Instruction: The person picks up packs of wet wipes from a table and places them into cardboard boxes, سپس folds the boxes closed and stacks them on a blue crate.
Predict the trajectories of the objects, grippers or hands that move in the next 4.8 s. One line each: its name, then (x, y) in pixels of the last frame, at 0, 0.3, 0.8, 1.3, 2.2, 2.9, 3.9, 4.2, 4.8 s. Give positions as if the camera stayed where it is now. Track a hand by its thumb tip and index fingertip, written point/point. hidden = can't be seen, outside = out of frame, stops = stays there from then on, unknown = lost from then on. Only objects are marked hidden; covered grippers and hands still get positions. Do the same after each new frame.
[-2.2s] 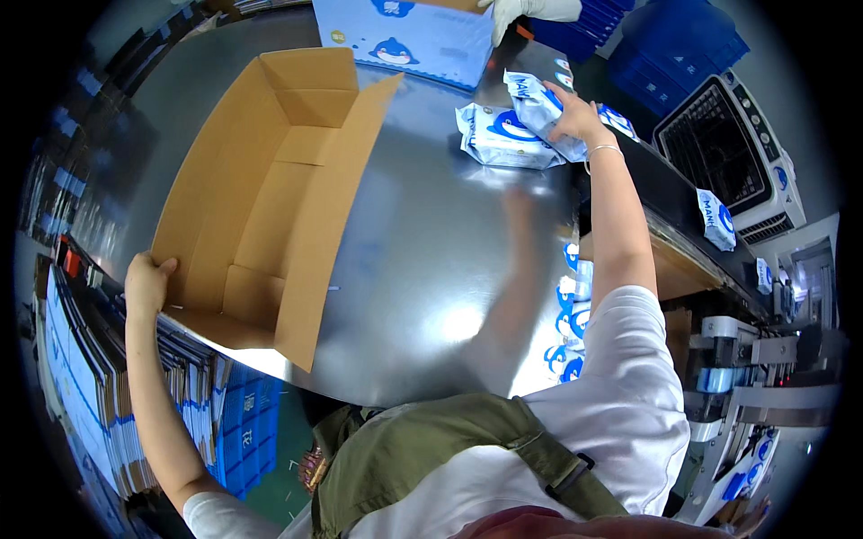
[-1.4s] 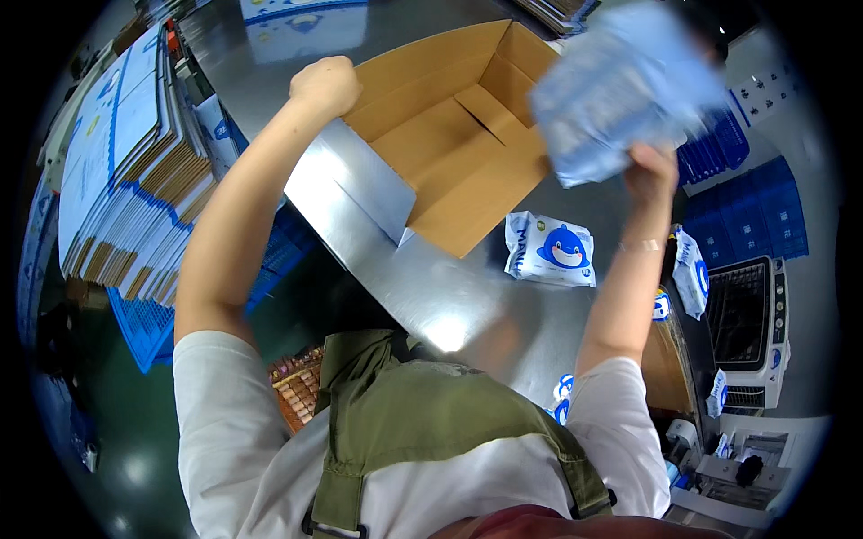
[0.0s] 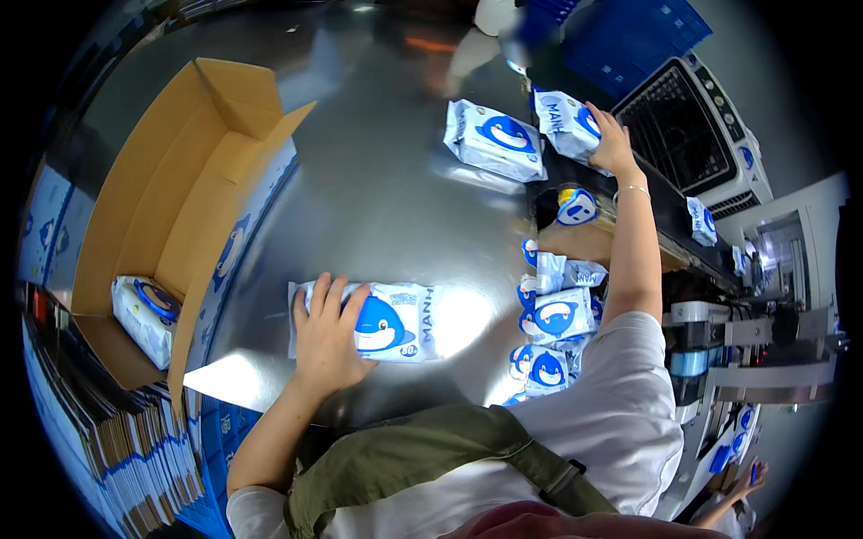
blue whale-print cardboard box: (189, 229) (189, 229) (189, 229) (189, 229) (189, 229) (189, 229) (167, 263) (58, 202) (58, 202)
pack of wet wipes: (367, 322) (368, 319) (373, 362) (399, 353) (368, 343) (148, 205) (108, 294) hidden hidden
pack of wet wipes: (496, 140) (496, 140) (411, 283) (386, 297) (379, 304) (162, 158) (133, 298) hidden hidden
pack of wet wipes: (570, 127) (494, 110) (397, 220) (378, 247) (391, 256) (182, 90) (166, 302) hidden hidden
pack of wet wipes: (701, 221) (701, 221) (701, 221) (701, 221) (398, 226) (201, 35) (193, 308) hidden hidden
left hand: (373, 355)/(365, 290) (373, 352)/(366, 288) (354, 398)/(355, 328) (402, 373)/(391, 358) (370, 376)/(365, 359) (116, 289)/(110, 270) unknown
right hand: (595, 157)/(589, 102) (519, 137)/(508, 93) (428, 251)/(426, 183) (365, 259)/(384, 202) (424, 195)/(407, 193) (268, 31)/(271, 24) (235, 350)/(219, 282) (173, 283)/(162, 251) (264, 375)/(249, 362)

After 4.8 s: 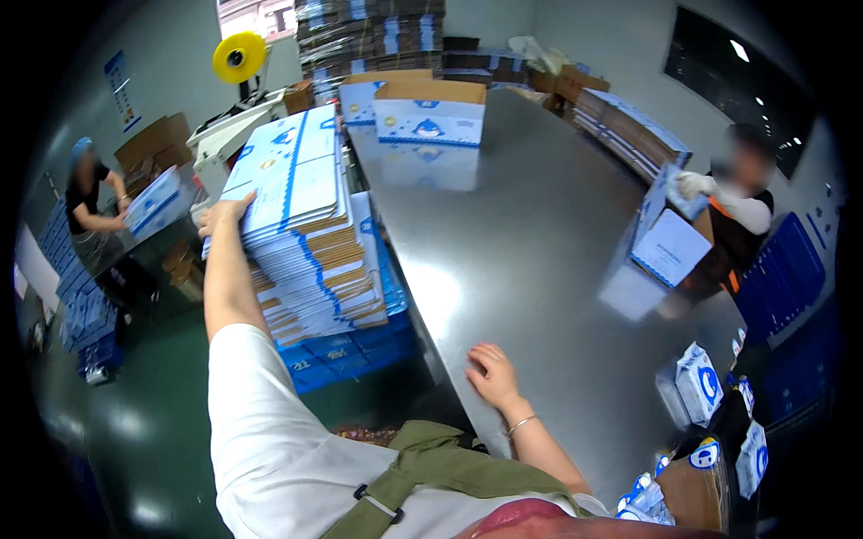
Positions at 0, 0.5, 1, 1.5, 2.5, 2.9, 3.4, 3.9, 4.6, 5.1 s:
blue whale-print cardboard box: (280, 168) (308, 147) (541, 278) (585, 336) (651, 322) (585, 335) (543, 291) (520, 271) (551, 294) (555, 292)
pack of wet wipes: hidden hidden hidden hidden hidden hidden hidden hidden (725, 315) (491, 274)
left hand: (257, 196)/(218, 209) (229, 166)/(224, 177) (461, 397)/(461, 387) (466, 288)/(505, 244) (570, 345)/(582, 322) (531, 275)/(536, 253) (460, 219)/(451, 209) (446, 215)/(441, 209) (488, 223)/(472, 219) (469, 221)/(468, 215)
right hand: (469, 370)/(471, 355) (480, 354)/(480, 344) (674, 271)/(656, 270) (605, 399)/(612, 399) (595, 408)/(593, 402) (592, 371)/(591, 359) (532, 370)/(569, 335) (707, 427)/(729, 400) (706, 351)/(731, 327) (561, 355)/(571, 327)

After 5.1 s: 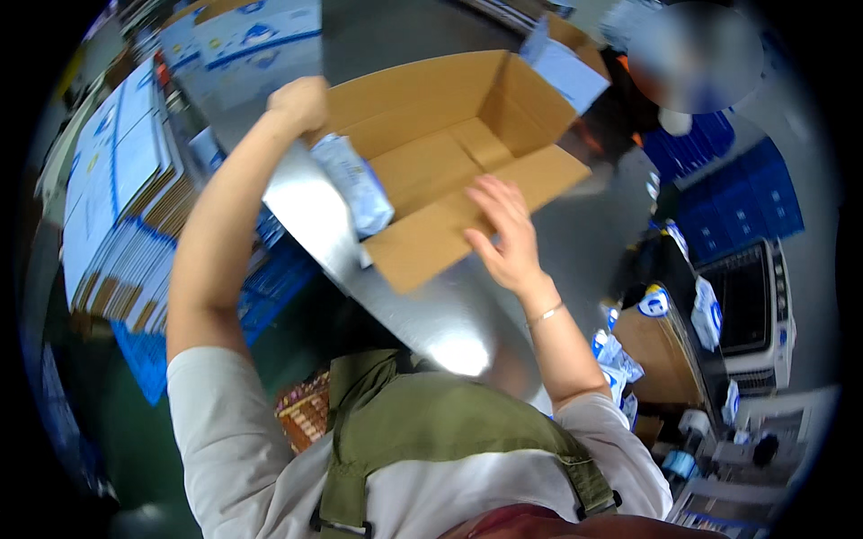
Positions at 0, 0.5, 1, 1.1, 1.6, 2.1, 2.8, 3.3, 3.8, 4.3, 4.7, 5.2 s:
blue whale-print cardboard box: (438, 162) (414, 133) stops
pack of wet wipes: (707, 314) (707, 314) (707, 314) (707, 314) (707, 314) (652, 285) (604, 332) (552, 353) (611, 310) (585, 291) (587, 294) (560, 324)
pack of wet wipes: (731, 402) (731, 402) (731, 402) (731, 402) (692, 238) (649, 249) (602, 286) (518, 281) (525, 282) (501, 285) (512, 279) (498, 295)
pack of wet wipes: hidden (746, 325) (746, 325) (746, 325) (746, 325) (746, 325) (746, 325) (746, 325) (746, 325) (746, 325) (746, 325) (575, 280)
pack of wet wipes: hidden hidden hidden hidden (754, 383) (754, 383) (754, 383) (754, 383) (754, 383) (685, 258) (651, 206) (600, 238)
left hand: (312, 111)/(310, 105) (502, 260)/(529, 226) (500, 284)/(502, 243) (500, 286)/(501, 245) (500, 288)/(501, 249) (488, 288)/(482, 236) (511, 248)/(493, 231) (460, 247)/(478, 209) (534, 305)/(531, 273) (539, 308)/(532, 275) (535, 305)/(533, 273) (506, 326)/(514, 284)
right hand: (467, 233)/(470, 198) (522, 284)/(545, 262) (579, 288)/(600, 267) (646, 298)/(669, 279) (678, 273)/(694, 242) (580, 278)/(585, 234) (520, 286)/(544, 223) (452, 282)/(491, 228) (670, 278)/(692, 254) (680, 285)/(694, 251) (632, 216)/(635, 195) (574, 275)/(594, 227)

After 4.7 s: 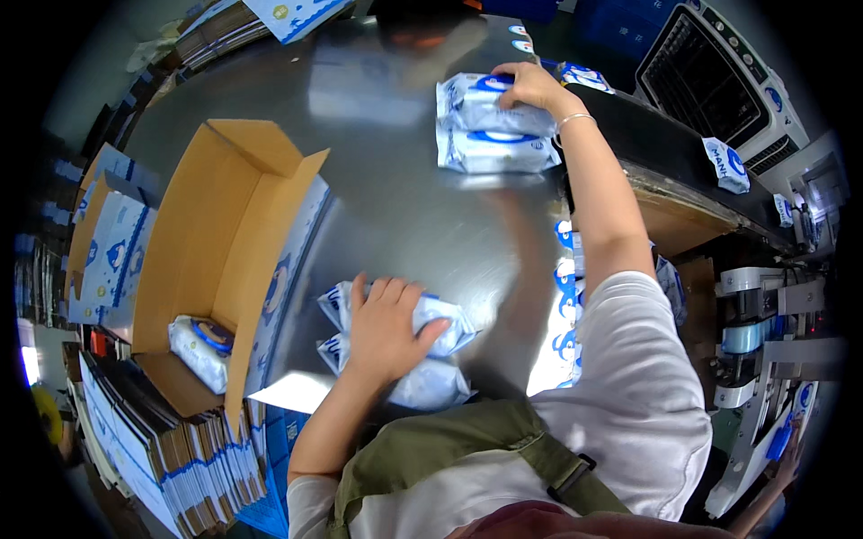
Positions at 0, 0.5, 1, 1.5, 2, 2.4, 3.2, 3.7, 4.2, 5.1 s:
blue whale-print cardboard box: (229, 263) (229, 263) (229, 263) (229, 263) (241, 274) (288, 296) (110, 270) stops
blue whale-print cardboard box: (121, 438) (121, 438) (121, 438) (121, 438) (121, 438) (121, 438) (109, 431) (177, 273) (296, 302) (331, 181)
pack of wet wipes: (405, 380) (384, 429) (359, 440) (126, 393) (186, 421) (186, 421) hidden hidden hidden hidden
pack of wet wipes: (401, 317) (393, 351) (393, 362) (116, 453) (186, 494) (186, 494) hidden hidden hidden hidden
pack of wet wipes: (496, 148) (464, 260) (423, 291) (177, 150) (256, 254) (256, 254) hidden hidden hidden hidden
pack of wet wipes: (492, 102) (432, 229) (423, 306) (130, 105) (281, 224) (281, 224) hidden hidden hidden hidden
left hand: (443, 324)/(420, 292) (420, 375)/(395, 335) (394, 410)/(362, 378) (142, 357)/(115, 327) (265, 372)/(251, 360) (185, 392)/(164, 378) (130, 514)/(138, 516) (300, 458)/(289, 459) (229, 461)/(205, 379) (296, 379)/(276, 354)
right hand: (507, 110)/(497, 80) (476, 245)/(461, 171) (462, 258)/(440, 217) (336, 48)/outside (348, 254)/(352, 230) (418, 388)/(410, 311) (333, 369)/(315, 355) (242, 234)/(250, 238) (365, 330)/(376, 315) (426, 310)/(417, 293)

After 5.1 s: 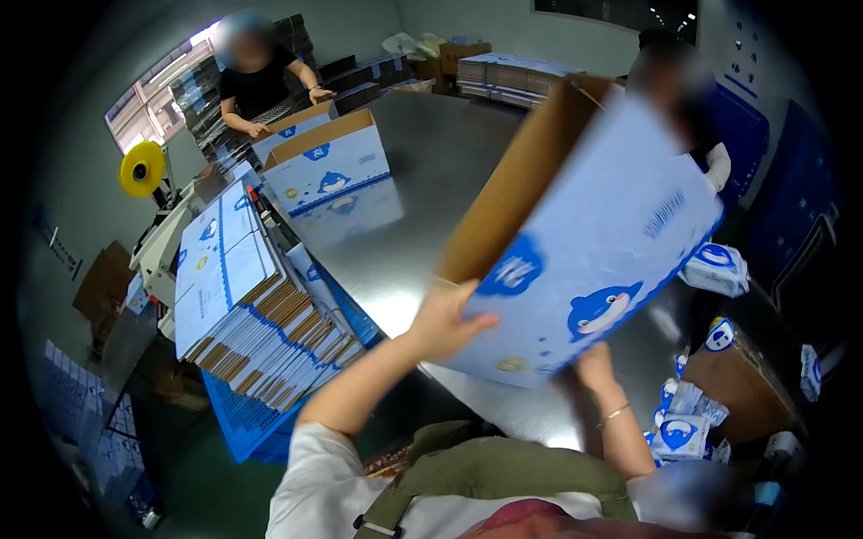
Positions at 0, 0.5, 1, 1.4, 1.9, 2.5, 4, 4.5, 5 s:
blue whale-print cardboard box: (573, 236) (515, 297) (489, 259) (480, 264) (490, 250) (488, 248) (485, 252) (493, 252) (484, 254)
pack of wet wipes: hidden hidden hidden hidden hidden hidden (694, 246) (616, 287) (521, 193)
left hand: (499, 320)/(495, 297) (455, 281)/(450, 253) (388, 243)/(379, 236) (385, 256)/(376, 261) (422, 233)/(420, 226) (427, 234)/(426, 228) (400, 242)/(390, 233) (401, 243)/(398, 249) (429, 227)/(429, 220)
right hand: (577, 354)/(574, 342) (560, 341)/(549, 332) (524, 337)/(536, 289) (558, 332)/(564, 310) (588, 300)/(591, 285) (588, 301)/(590, 284) (699, 269)/(702, 226) (639, 313)/(646, 270) (577, 177)/(564, 177)

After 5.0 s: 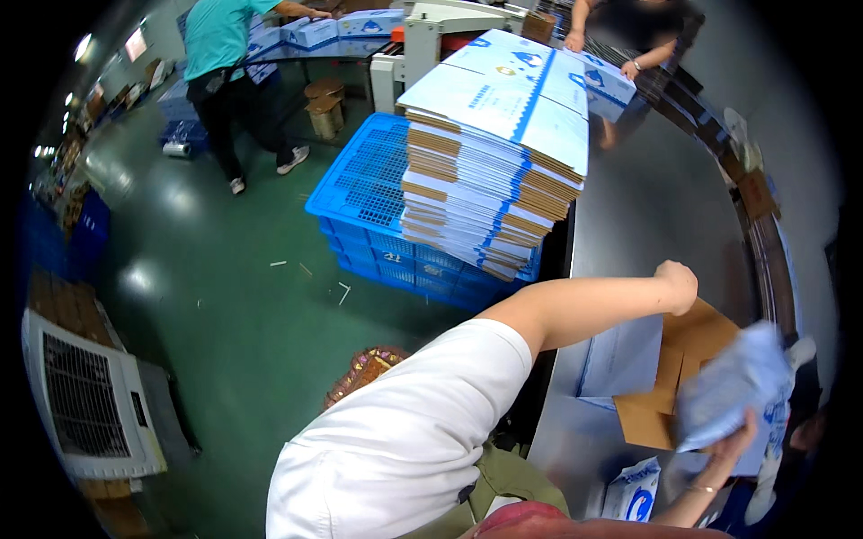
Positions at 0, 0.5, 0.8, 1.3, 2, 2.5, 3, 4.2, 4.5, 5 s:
blue whale-print cardboard box: (661, 367) (675, 360) (671, 323) (671, 323) (671, 323) (671, 323) (671, 323) (671, 323) (671, 323) (677, 331)
pack of wet wipes: (731, 388) (636, 313) stops
pack of wet wipes: (632, 495) (632, 495) (626, 494) (602, 483) (591, 483) (600, 470) (580, 472) (598, 484) (754, 361) (676, 367)
pack of wet wipes: outside outside outside outside (614, 498) (635, 477) (618, 470) (621, 492) (758, 413) (680, 339)
pack of wet wipes: hidden hidden hidden outside (636, 507) (660, 480) (640, 476) (646, 507) (764, 462) (689, 341)
pack of wet wipes: hidden hidden hidden hidden hidden hidden hidden (670, 518) hidden (707, 354)
left hand: (669, 305)/(673, 300) (663, 283)/(663, 274) (664, 423)/(698, 419) (575, 478)/(616, 484) (558, 468)/(595, 482) (572, 474)/(592, 483) (553, 445)/(576, 465) (583, 491)/(596, 421) (723, 394)/(734, 310) (598, 410)/(641, 381)
right hand: (742, 418)/(737, 403) (632, 519)/(677, 489) (597, 518)/(634, 495) outside (583, 527)/(636, 513) (640, 483)/(654, 463) (642, 462)/(654, 450) (663, 507)/(667, 495) (758, 492)/(764, 490) (685, 389)/(689, 387)

